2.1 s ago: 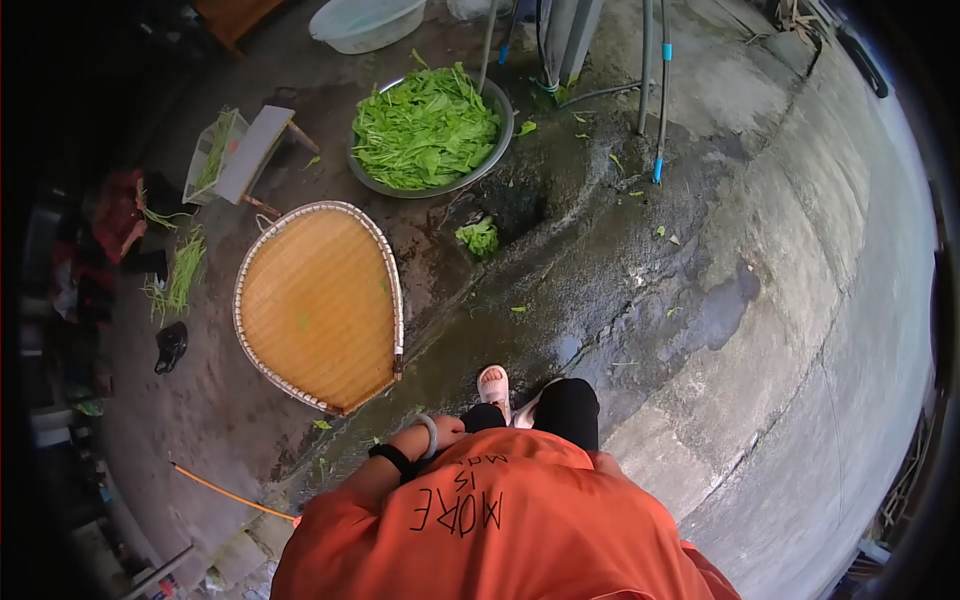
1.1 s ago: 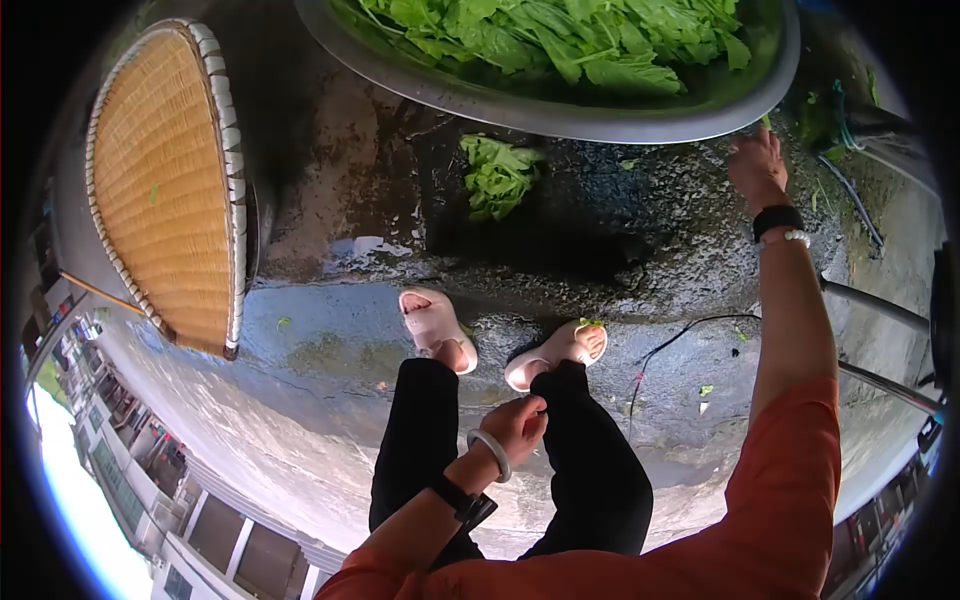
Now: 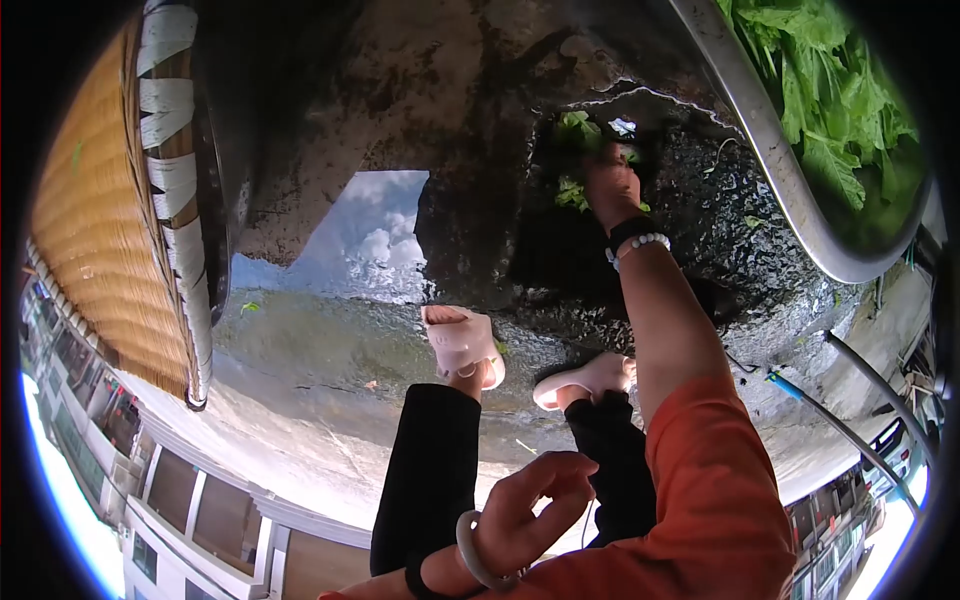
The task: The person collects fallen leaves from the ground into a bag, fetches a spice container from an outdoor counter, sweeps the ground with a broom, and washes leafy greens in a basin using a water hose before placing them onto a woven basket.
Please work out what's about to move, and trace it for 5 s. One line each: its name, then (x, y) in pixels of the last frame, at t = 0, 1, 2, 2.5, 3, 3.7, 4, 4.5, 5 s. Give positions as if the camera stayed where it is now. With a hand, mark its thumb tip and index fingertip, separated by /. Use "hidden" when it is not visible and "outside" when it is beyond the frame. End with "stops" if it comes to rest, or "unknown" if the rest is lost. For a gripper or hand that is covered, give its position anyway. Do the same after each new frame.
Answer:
bunch of green leaves: (579, 153) (584, 177) (565, 408) (556, 427) (558, 433) (561, 441) outside (343, 533) outside
long green leaf: hidden hidden (513, 266) (513, 266) (513, 266) (513, 266) (513, 266) (499, 249) hidden
left hand: (582, 494)/(588, 465) (581, 492)/(593, 457) (566, 418)/(561, 382) (552, 453)/(558, 417) (550, 462)/(557, 421) (563, 487)/(564, 444) outside/(562, 594) (331, 546)/(327, 508) unknown
right hand: (594, 173)/(586, 150) (581, 147)/(597, 136) (626, 345)/(618, 283) (590, 174)/(592, 177) (617, 170)/(620, 169) (607, 397)/(614, 379) outside (505, 293)/(505, 279) outside

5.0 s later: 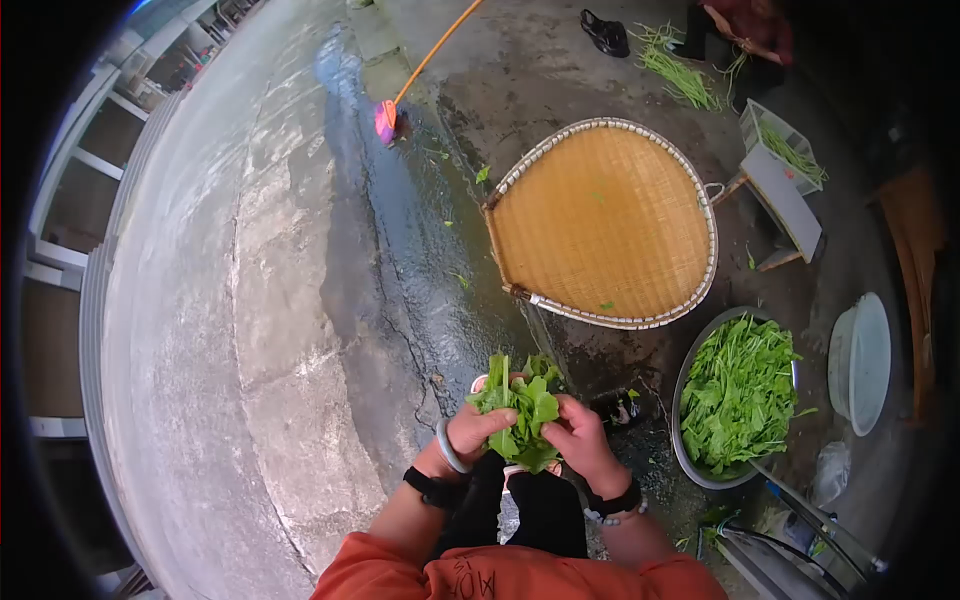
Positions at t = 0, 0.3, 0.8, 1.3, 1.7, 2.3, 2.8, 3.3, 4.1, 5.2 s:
bunch of green leaves: (519, 409) (386, 395) (196, 266) (183, 228) (217, 131) outside outside outside outside (611, 39)
left hand: (513, 406)/(524, 375) (351, 392)/(370, 355) (171, 269)/(187, 254) (160, 226)/(174, 216) (199, 127)/(213, 123) outside outside outside outside (609, 27)/(609, 30)
right hand: (546, 420)/(543, 400) (393, 383)/(390, 358) (467, 290)/(472, 290) (517, 188)/(523, 194) (508, 177)/(512, 190) (549, 108)/(549, 115) (585, 14)/(585, 18) (593, 1)/(592, 5) (611, 13)/(611, 15) (613, 33)/(617, 40)

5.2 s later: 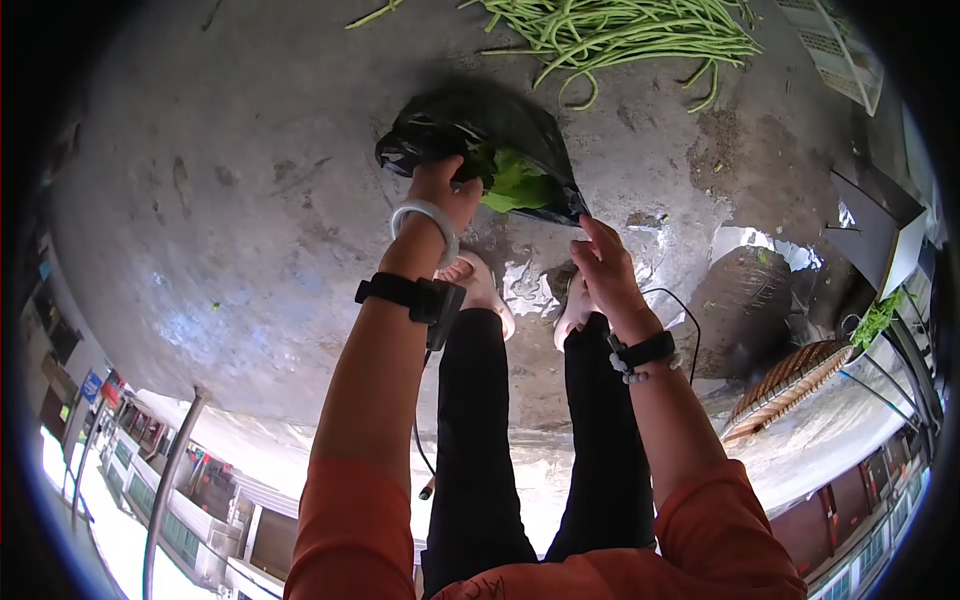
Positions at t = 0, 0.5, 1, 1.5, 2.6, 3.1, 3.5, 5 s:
black plastic bag: (480, 142) (490, 160) (490, 160) (490, 160) hidden hidden hidden hidden
left hand: (467, 180)/(454, 160) (422, 407)/(408, 366) (380, 551)/(386, 544) (335, 547)/(342, 543) (212, 492)/(216, 487) (137, 455)/(143, 452) (138, 429)/(143, 427) (70, 366)/(73, 365)
right hand: (576, 243)/(583, 217) (684, 406)/(681, 393) (763, 502)/(772, 496) (521, 532)/(531, 528) (67, 391)/(69, 389) (56, 329)/(56, 323) (56, 356)/(58, 354) (41, 317)/(41, 316)

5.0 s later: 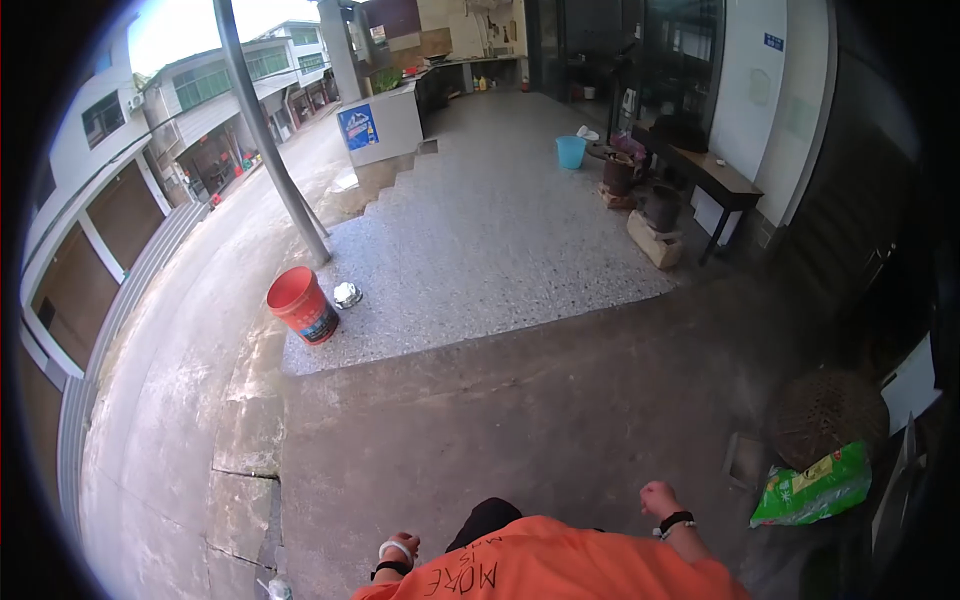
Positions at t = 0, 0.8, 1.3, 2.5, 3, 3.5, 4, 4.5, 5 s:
left hand: (421, 531)/(418, 532) (396, 66)/(407, 54) (427, 45)/(432, 31) (450, 37)/(446, 29) (460, 96)/(457, 95) unknown
right hand: (644, 497)/(643, 497) (613, 310)/(614, 313) (561, 176)/(561, 179) (523, 126)/(524, 128) (532, 119)/(534, 121) unknown

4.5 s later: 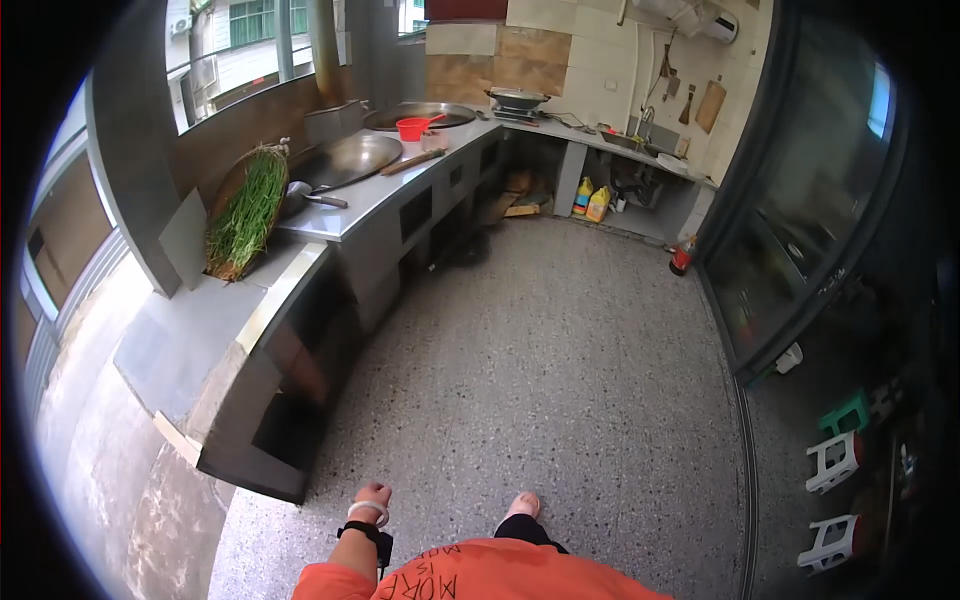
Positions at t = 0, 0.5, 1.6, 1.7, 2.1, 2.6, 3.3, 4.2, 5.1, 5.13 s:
round pink spice container: (434, 144) (434, 144) (432, 131) (432, 130) (433, 130) (433, 131) (428, 117) (361, 247) outside outside
small spice spoon: hidden hidden hidden hidden (436, 118) (444, 142) (443, 128) hidden hidden hidden
left hand: (385, 490)/(382, 489) (390, 453)/(386, 458) (411, 295)/(409, 305) (412, 290)/(410, 301) (416, 283)/(413, 294) (410, 278)/(406, 289) (400, 228)/(396, 238) (507, 377)/(513, 386) (530, 472)/(535, 465) (529, 489)/(535, 482)
right hand: (593, 580)/(598, 581) (585, 337)/(586, 342) (444, 133)/(445, 131) (439, 133)/(438, 130) (437, 114)/(438, 113) (441, 132)/(445, 131) (442, 120)/(444, 122) (353, 231)/(358, 225) (240, 584)/(243, 577) (239, 593)/(242, 586)

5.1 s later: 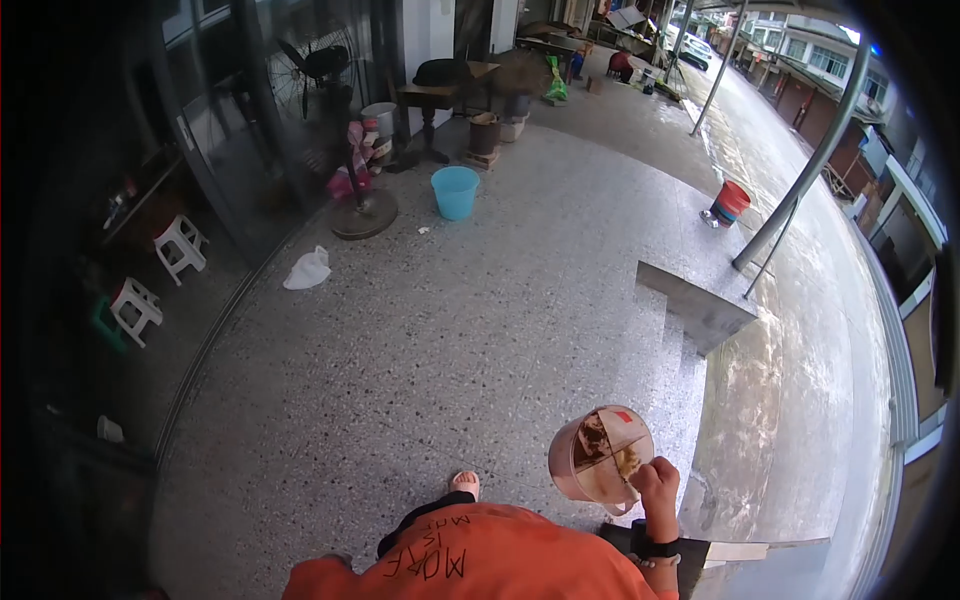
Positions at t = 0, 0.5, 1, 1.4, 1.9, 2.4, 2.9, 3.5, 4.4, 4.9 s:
round pink spice container: (603, 456) (654, 290) (652, 191) (664, 166) (658, 129) (663, 114) (664, 102) (669, 97) (656, 84) (639, 69)
left hand: (348, 543)/(342, 545) (478, 299)/(472, 301) (487, 226)/(481, 233) (579, 143)/(576, 145) (553, 158)/(548, 161) (609, 108)/(606, 109) (594, 111)/(589, 113) (625, 98)/(621, 99) (632, 78)/(629, 78) (622, 71)/(620, 72)
right hand: (648, 464)/(644, 473) (683, 298)/(681, 305) (676, 191)/(674, 196) (682, 171)/(681, 175) (672, 131)/(672, 134) (675, 117)/(675, 119) (673, 103)/(673, 105) (677, 98)/(677, 99) (662, 85)/(662, 86) (644, 69)/(644, 70)

